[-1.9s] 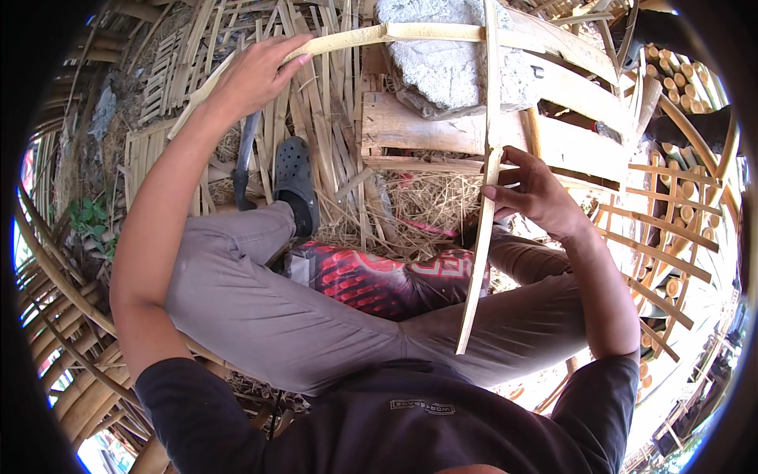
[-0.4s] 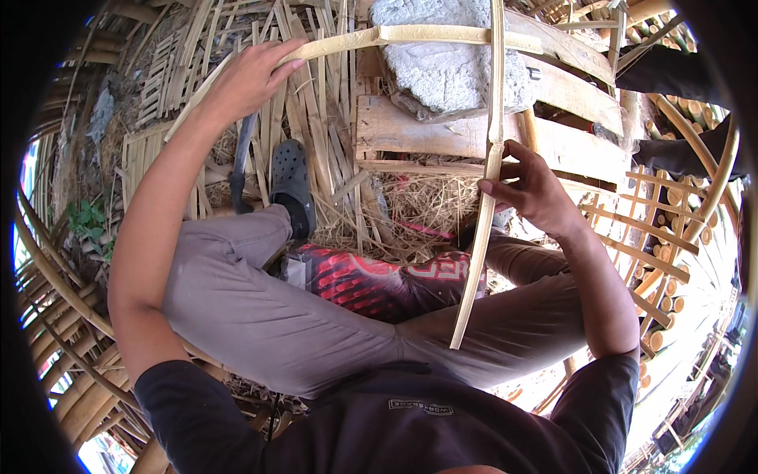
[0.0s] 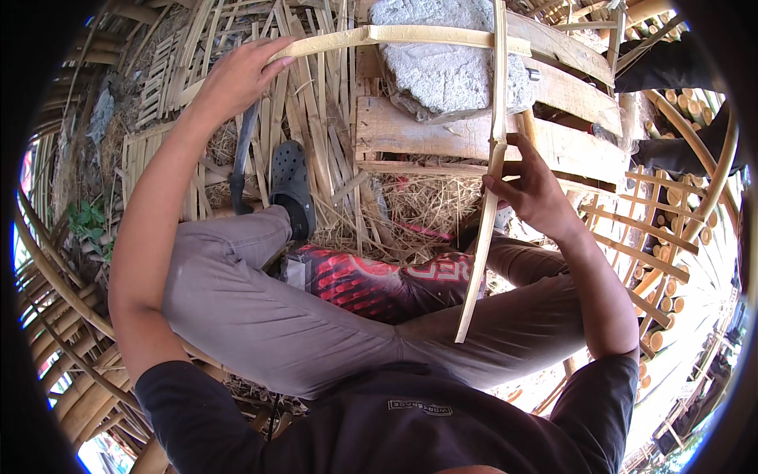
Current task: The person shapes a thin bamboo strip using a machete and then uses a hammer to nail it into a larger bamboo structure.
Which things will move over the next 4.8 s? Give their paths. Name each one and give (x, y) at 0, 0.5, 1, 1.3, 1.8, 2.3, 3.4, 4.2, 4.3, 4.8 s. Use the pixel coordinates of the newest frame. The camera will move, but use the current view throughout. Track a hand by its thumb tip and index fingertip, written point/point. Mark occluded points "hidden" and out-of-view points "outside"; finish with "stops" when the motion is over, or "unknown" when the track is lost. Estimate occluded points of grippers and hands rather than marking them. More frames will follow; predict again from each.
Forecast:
left hand: (287, 59)/(291, 39) (284, 60)/(290, 38) (288, 58)/(291, 36) (290, 54)/(293, 30) (300, 47)/(303, 18) (329, 36)/(335, 5) (357, 39)/(361, 11) stops
right hand: (486, 179)/(499, 145) (484, 184)/(512, 107) stops

